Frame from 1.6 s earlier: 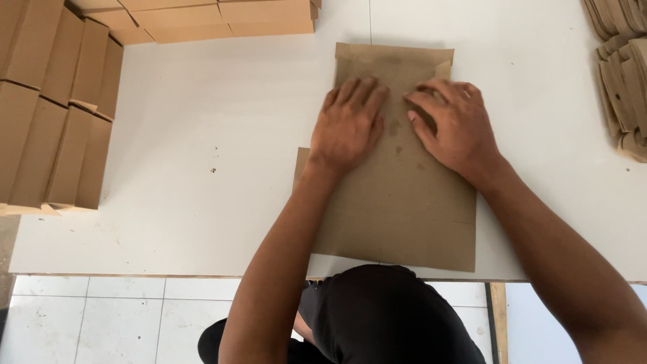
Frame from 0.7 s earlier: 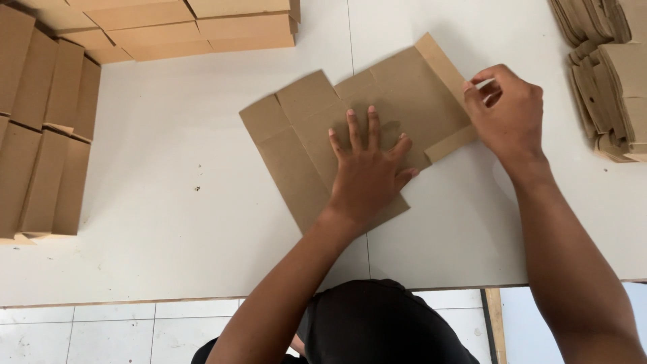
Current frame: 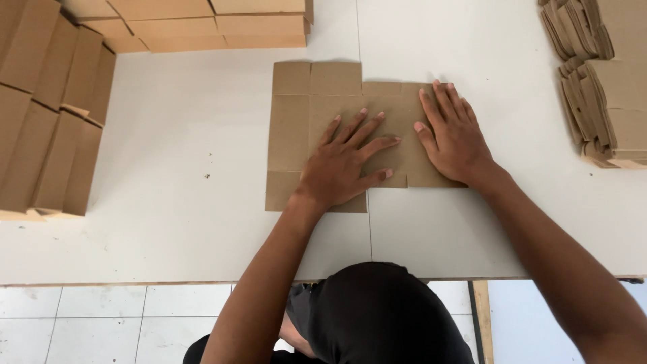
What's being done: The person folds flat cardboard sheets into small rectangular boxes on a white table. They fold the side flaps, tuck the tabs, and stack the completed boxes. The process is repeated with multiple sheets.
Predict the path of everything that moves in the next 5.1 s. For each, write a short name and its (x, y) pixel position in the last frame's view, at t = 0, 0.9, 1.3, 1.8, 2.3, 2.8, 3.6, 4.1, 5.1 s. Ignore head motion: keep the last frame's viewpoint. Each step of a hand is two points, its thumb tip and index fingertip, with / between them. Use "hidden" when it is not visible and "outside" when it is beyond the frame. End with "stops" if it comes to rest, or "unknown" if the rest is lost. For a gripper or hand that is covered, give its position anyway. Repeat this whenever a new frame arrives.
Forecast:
right hand: (418, 123)/(422, 94) (425, 154)/(421, 155) (479, 106)/(465, 83) (469, 102)/(464, 108) (461, 113)/(456, 96) (489, 190)/(464, 131) (478, 164)/(479, 159) (447, 122)/(452, 108) (429, 156)/(442, 179)

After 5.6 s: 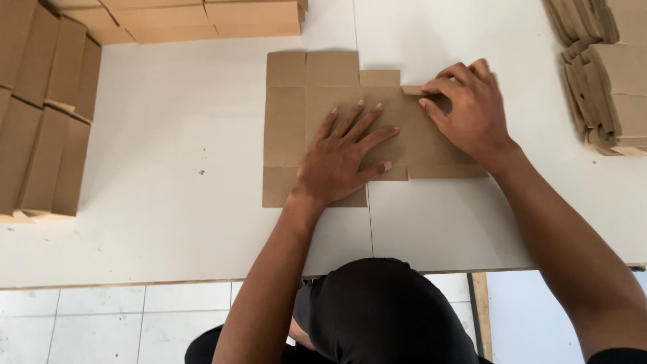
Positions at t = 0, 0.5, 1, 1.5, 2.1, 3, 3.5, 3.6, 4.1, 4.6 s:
left hand: (389, 164)/(394, 129) (389, 162)/(394, 128) (388, 163)/(394, 129) (390, 165)/(394, 130) (393, 191)/(397, 138) (370, 147)/(384, 127) (385, 165)/(383, 131) (386, 168)/(384, 131) (385, 166)/(381, 132) (374, 148)/(371, 136)
right hand: (423, 99)/(427, 90) (432, 126)/(431, 91) (441, 183)/(442, 147) (405, 164)/(413, 137) (472, 140)/(458, 124) (383, 158)/(402, 147) (396, 102)/(387, 80) (384, 94)/(377, 62) (378, 110)/(364, 89) (392, 104)/(384, 95)

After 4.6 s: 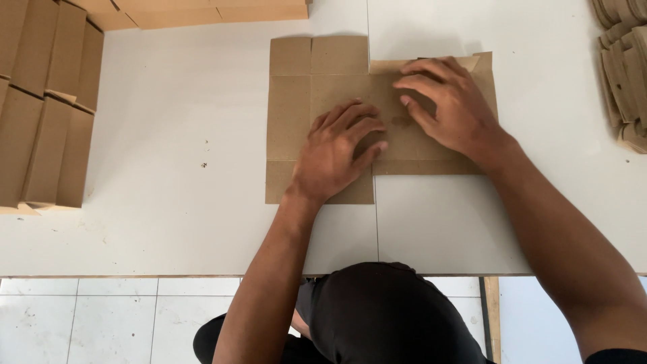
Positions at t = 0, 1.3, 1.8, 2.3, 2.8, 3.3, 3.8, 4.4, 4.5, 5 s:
flat brown cardboard box blank: (375, 117) (439, 134) (427, 122) (428, 123) (429, 122) (428, 119) (428, 119) (428, 117) (428, 116) (441, 90)
left hand: (383, 144)/(381, 131) (368, 153)/(362, 116) (365, 140)/(356, 106) (357, 134)/(352, 102) (358, 134)/(353, 101) (355, 133)/(351, 100) (363, 142)/(350, 100) (338, 125)/(341, 101) (316, 116)/(321, 94) (315, 106)/(325, 94)
right hand: (405, 96)/(396, 86) (412, 67)/(409, 50) (364, 120)/(351, 88) (420, 87)/(436, 141) (392, 221)/(358, 146) (404, 172)/(376, 162) (369, 168)/(372, 95) (402, 153)/(387, 108) (389, 155)/(378, 117) (401, 108)/(425, 96)

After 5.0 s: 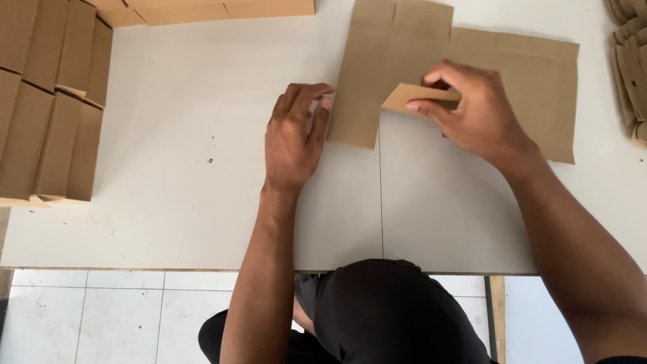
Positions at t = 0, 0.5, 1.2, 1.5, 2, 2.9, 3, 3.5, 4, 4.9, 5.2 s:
flat brown cardboard box blank: (448, 86) (439, 97) (440, 97) (439, 98) (440, 98) (433, 106) (427, 118) (418, 137) (418, 146) (419, 136) (419, 135)
left hand: (321, 102)/(331, 89) (335, 106)/(330, 112) (352, 129)/(348, 112) (365, 137)/(360, 109) (326, 100)/(331, 79) (341, 122)/(346, 111) (335, 119)/(338, 101) (318, 112)/(314, 76) (317, 108)/(313, 79) (354, 132)/(351, 99) (319, 111)/(320, 101)
right hand: (408, 104)/(432, 92) (404, 124)/(409, 98) (391, 135)/(378, 110) (392, 143)/(377, 121) (389, 142)/(384, 122) (394, 139)/(379, 115) (389, 152)/(375, 128) (385, 163)/(366, 139) (383, 173)/(361, 148) (382, 145)/(367, 107) (388, 144)/(371, 108)

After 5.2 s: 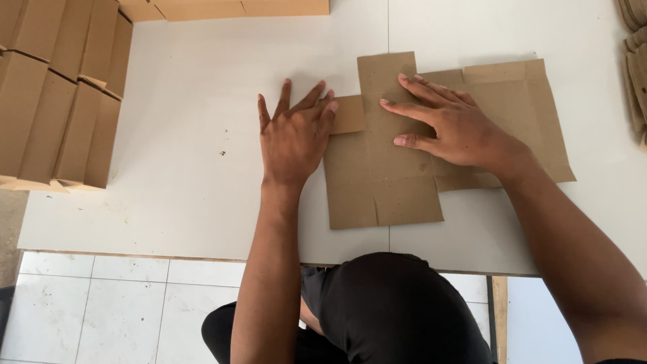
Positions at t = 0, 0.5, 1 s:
flat brown cardboard box blank: (431, 132) (436, 126) (437, 112)
left hand: (333, 106)/(333, 97) (349, 120)/(351, 100) (369, 124)/(362, 106)
right hand: (399, 140)/(383, 105) (404, 133)/(389, 98) (423, 115)/(413, 95)

